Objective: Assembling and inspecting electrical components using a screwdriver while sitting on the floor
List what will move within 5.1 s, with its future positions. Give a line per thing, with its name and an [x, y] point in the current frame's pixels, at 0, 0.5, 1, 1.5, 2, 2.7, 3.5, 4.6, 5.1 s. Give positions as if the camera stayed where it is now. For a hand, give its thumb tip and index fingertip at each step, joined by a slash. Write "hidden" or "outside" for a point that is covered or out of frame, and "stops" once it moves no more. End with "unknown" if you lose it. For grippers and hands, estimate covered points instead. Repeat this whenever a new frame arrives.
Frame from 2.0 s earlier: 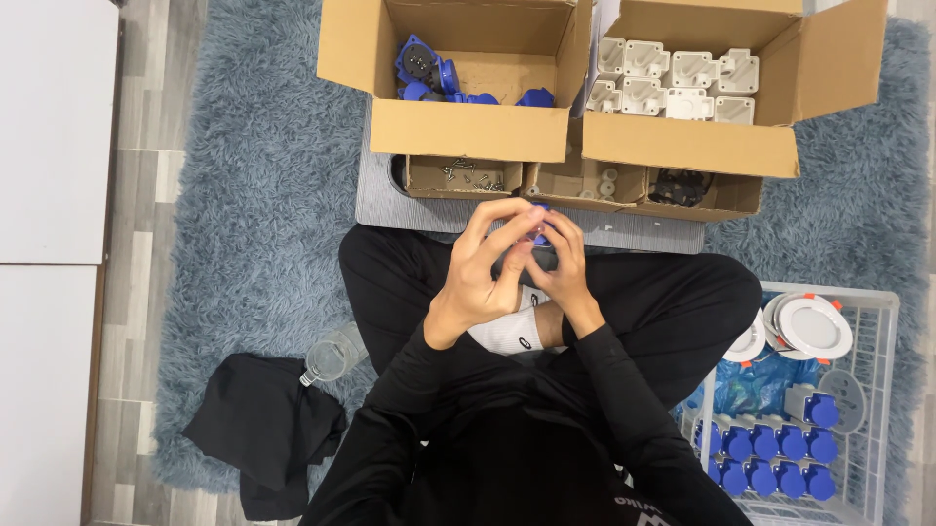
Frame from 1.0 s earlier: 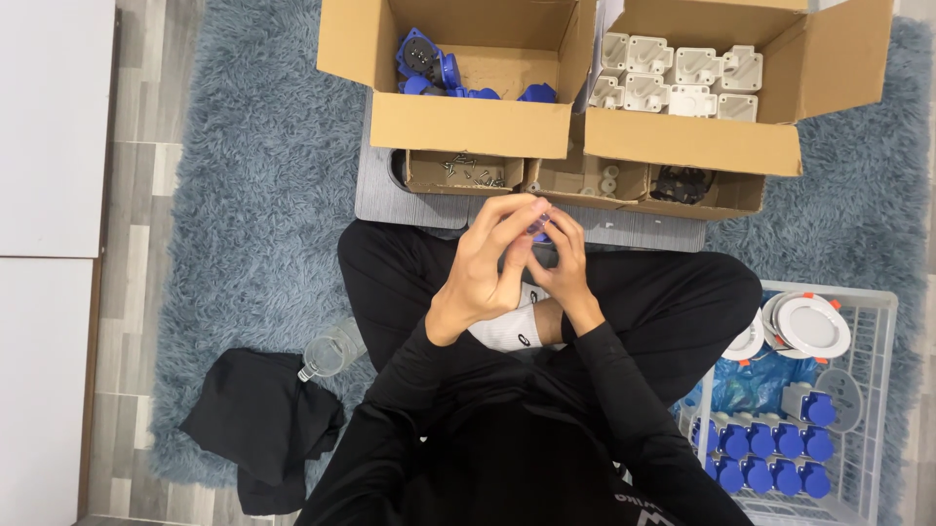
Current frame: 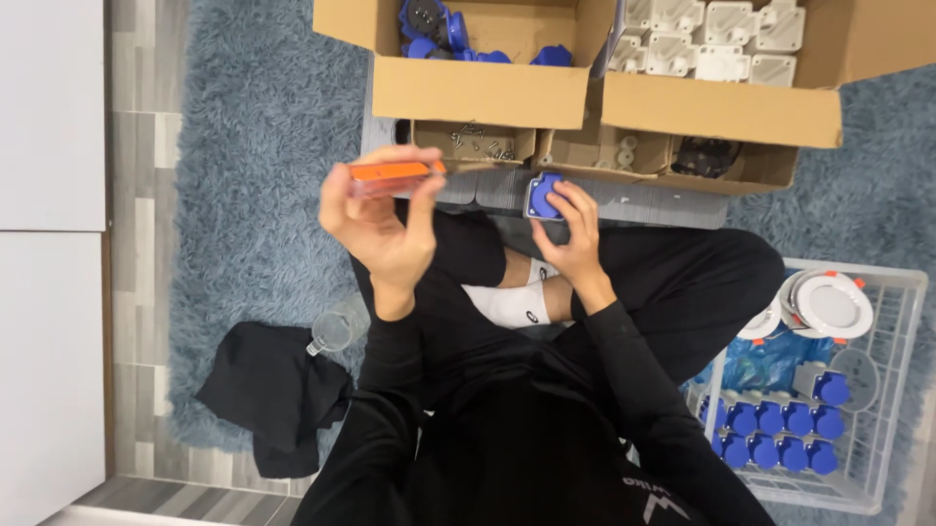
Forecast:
orange-handled screwdriver: [409, 172] [413, 150] [425, 147] [421, 147] [419, 152] [398, 194] [413, 201] stops
left hand: [439, 177]/[333, 159] [436, 147]/[357, 144] [449, 139]/[389, 132] [448, 143]/[386, 132] [443, 148]/[376, 141] [405, 188]/[299, 189] [426, 199]/[325, 184] [430, 198]/[330, 181] [441, 204]/[340, 182]
right hand: [531, 216]/[549, 193] [530, 215]/[548, 192] [530, 216]/[548, 193] [531, 217]/[547, 194] [531, 218]/[547, 195] [533, 213]/[543, 184] [545, 204]/[541, 191] [555, 207]/[557, 195] [548, 210]/[553, 200]

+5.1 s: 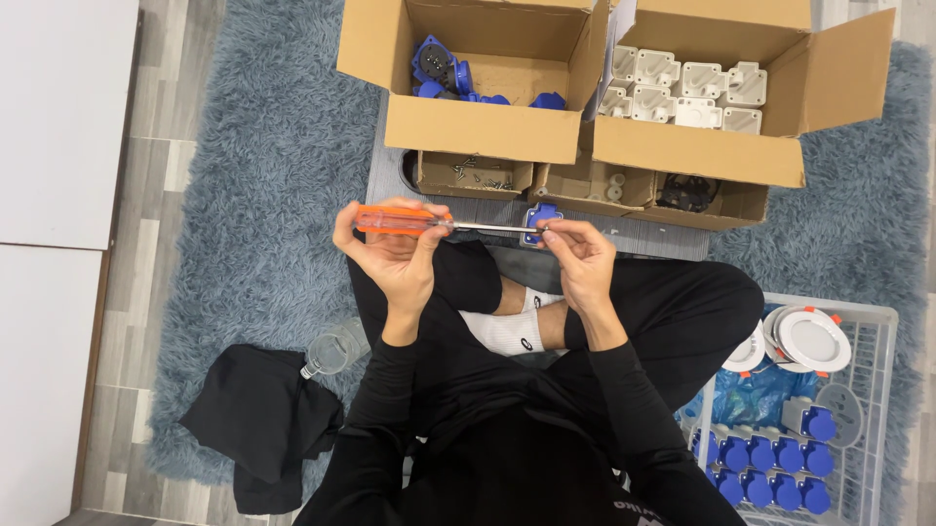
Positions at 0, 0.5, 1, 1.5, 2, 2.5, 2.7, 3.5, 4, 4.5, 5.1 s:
orange-handled screwdriver: [427, 222] [424, 225] [422, 218] [426, 216] [436, 220] [439, 216] [439, 216] [447, 216] [468, 208] [514, 239] [521, 245]
blue-capped socket with white base: [543, 222] [543, 222] [543, 222] [537, 223] [531, 221] [532, 217] [530, 214] [526, 214] [531, 205] [530, 222] [535, 225]
left hand: [447, 223]/[353, 200] [441, 224]/[346, 201] [440, 220]/[343, 196] [451, 223]/[364, 188] [462, 227]/[384, 190] [466, 228]/[386, 190] [465, 226]/[387, 191] [473, 226]/[404, 194] [498, 224]/[451, 180] [529, 254]/[525, 225] [515, 252]/[534, 226]
right hand: [546, 233]/[551, 223] [548, 236]/[552, 226] [543, 239]/[550, 232] [523, 247]/[534, 223] [519, 237]/[528, 219] [520, 233]/[531, 216] [518, 229]/[529, 214] [527, 241]/[526, 209] [514, 228]/[534, 198] [517, 243]/[530, 213] [517, 245]/[530, 217]

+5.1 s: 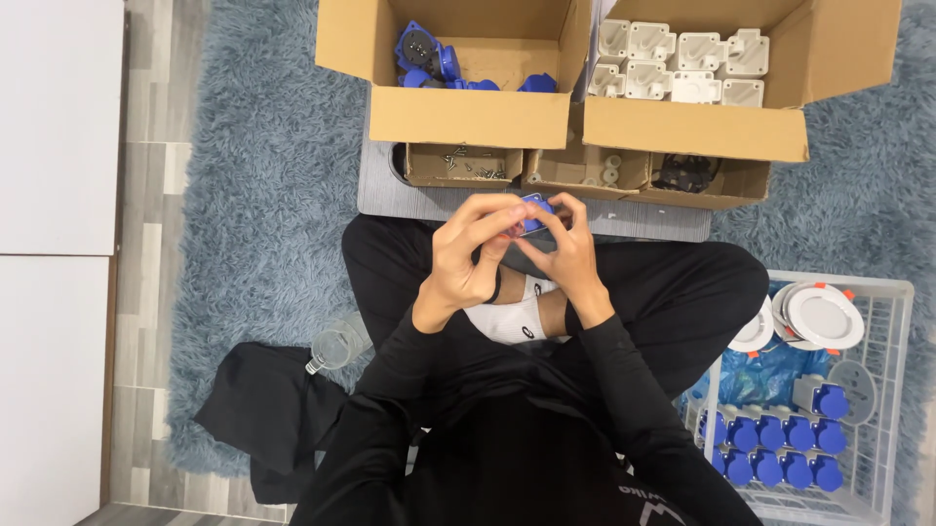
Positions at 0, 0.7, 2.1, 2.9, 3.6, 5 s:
left hand: [511, 235]/[529, 208] [533, 240]/[529, 208] [533, 247]/[531, 214] [527, 250]/[529, 212] [528, 243]/[532, 211] [515, 232]/[537, 208]

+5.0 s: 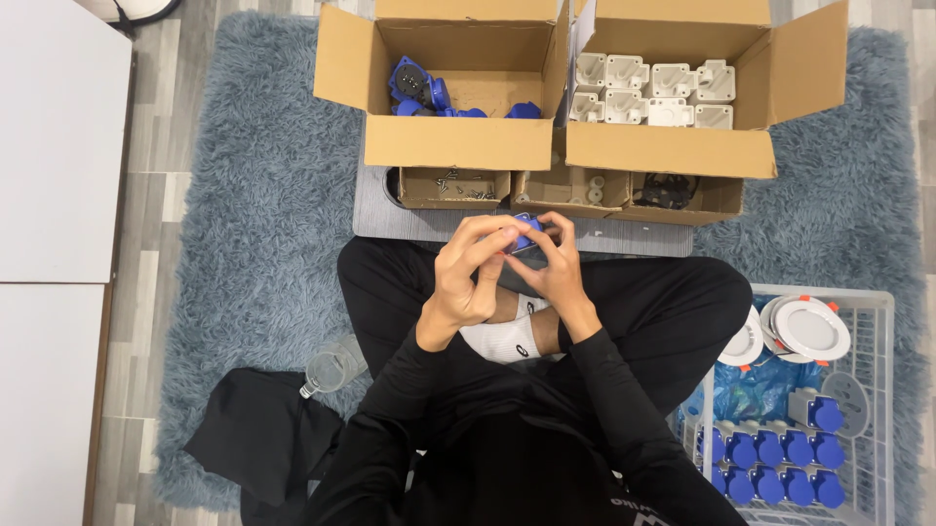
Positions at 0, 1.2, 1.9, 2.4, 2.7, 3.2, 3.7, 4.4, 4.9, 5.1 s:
left hand: [503, 251]/[521, 228] [520, 267]/[520, 226] [526, 260]/[517, 223] [515, 262]/[516, 221] [517, 255]/[516, 224] [523, 253]/[514, 225] [522, 254]/[509, 219] [525, 252]/[512, 218] [528, 254]/[511, 218] [518, 247]/[511, 217]

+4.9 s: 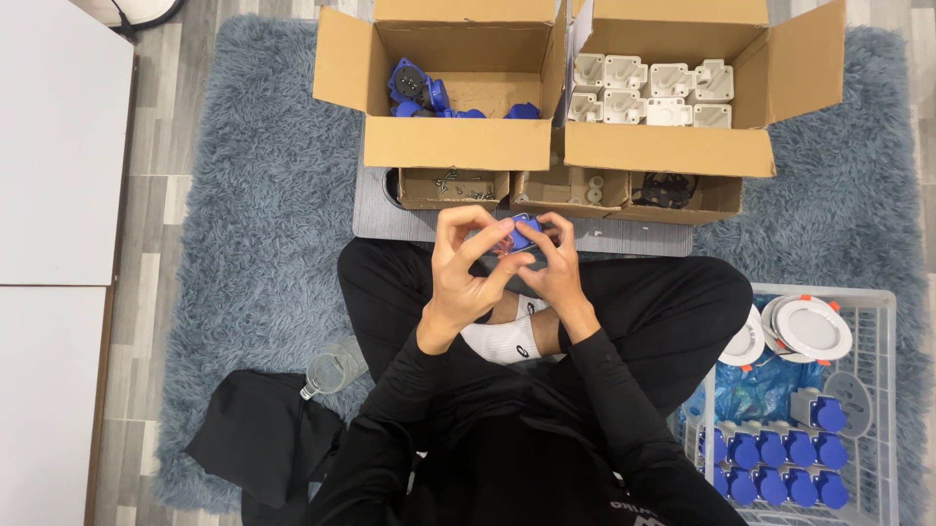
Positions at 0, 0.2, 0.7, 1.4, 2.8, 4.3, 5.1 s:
left hand: [528, 255]/[512, 219] [518, 249]/[511, 217] [526, 254]/[514, 221] [512, 250]/[511, 218] [523, 254]/[509, 219] [503, 247]/[510, 213] [517, 250]/[509, 209]

